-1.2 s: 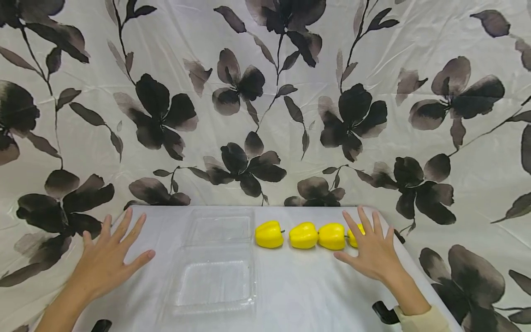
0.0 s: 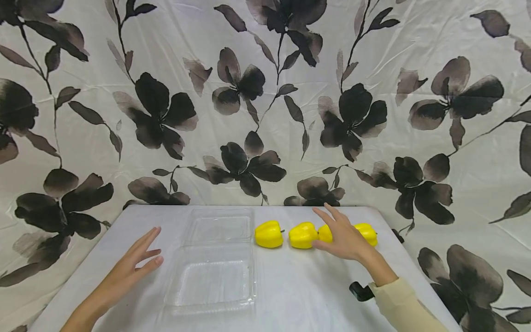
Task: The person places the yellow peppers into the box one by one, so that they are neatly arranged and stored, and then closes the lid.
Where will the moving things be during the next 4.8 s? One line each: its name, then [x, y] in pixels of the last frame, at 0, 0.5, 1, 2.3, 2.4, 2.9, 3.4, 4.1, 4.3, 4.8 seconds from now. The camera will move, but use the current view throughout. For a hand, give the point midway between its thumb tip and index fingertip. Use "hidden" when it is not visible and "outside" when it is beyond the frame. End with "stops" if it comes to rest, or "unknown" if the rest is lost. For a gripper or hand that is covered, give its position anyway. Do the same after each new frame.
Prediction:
left hand: [156, 239] [163, 248] [165, 255] [167, 273] stops
right hand: [305, 224] [291, 221] [274, 222] [259, 233] [259, 234] [261, 235] [262, 235] [262, 233] [261, 232] [251, 232]

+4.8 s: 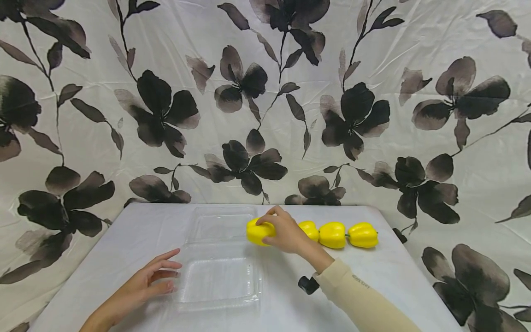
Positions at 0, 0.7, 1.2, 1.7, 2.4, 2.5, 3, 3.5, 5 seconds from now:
yellow bell pepper: [261, 231] [240, 241] [226, 246] [217, 251] [210, 256] [209, 256] [205, 259] stops
right hand: [252, 231] [231, 240] [219, 244] [210, 249] [202, 254] [201, 255] [197, 258] [195, 259] [209, 247]

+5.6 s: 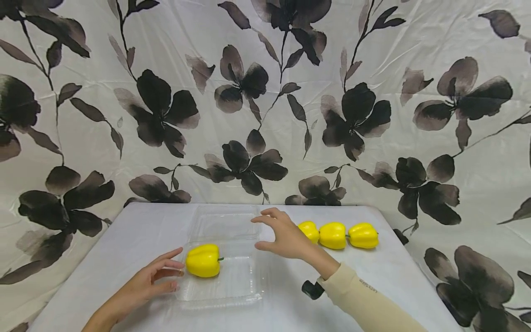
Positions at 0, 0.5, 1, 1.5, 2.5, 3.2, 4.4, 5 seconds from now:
yellow bell pepper: [305, 233] [305, 233] [305, 233] [305, 233] [304, 236] [303, 236] [292, 232] [274, 235]
right hand: [247, 232] [279, 226] [292, 226] [295, 230] [295, 236] [294, 237] [282, 234] [265, 237]

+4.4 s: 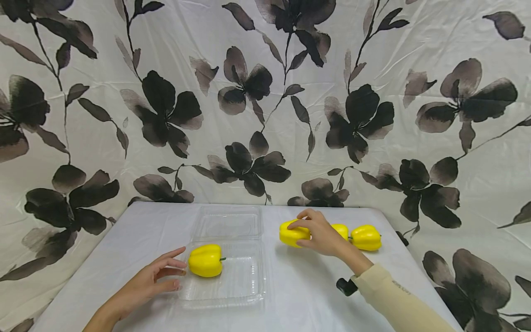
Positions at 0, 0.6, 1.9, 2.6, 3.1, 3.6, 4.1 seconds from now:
yellow bell pepper: [295, 233] [277, 236] [237, 261] [221, 274] [216, 279] [210, 281] [206, 284]
right hand: [285, 235] [267, 237] [228, 261] [213, 273] [207, 277] [201, 281] [196, 283]

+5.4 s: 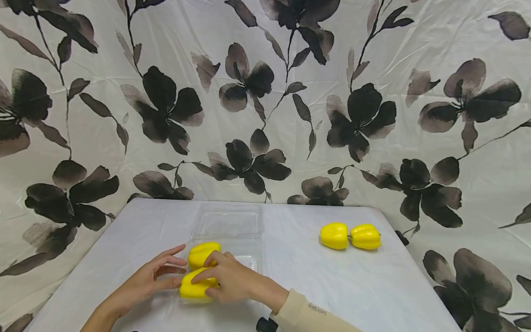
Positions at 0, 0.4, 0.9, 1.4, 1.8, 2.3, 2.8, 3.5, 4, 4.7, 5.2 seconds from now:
right hand: [193, 285] [193, 286] [195, 291] [207, 284] [236, 264] [277, 246] [303, 237] [320, 235] [324, 237] stops

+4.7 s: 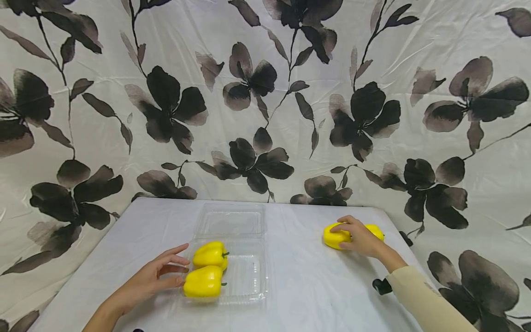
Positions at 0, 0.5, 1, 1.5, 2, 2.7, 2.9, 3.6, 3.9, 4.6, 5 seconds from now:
yellow bell pepper: [338, 236] [337, 236] [334, 234] [323, 232] [309, 232] [290, 234] [283, 235] [261, 240] [254, 243] [246, 249] [245, 250]
right hand: [325, 237] [325, 237] [322, 235] [312, 233] [299, 233] [280, 237] [273, 238] [251, 244] [245, 247] [237, 252] [235, 253]

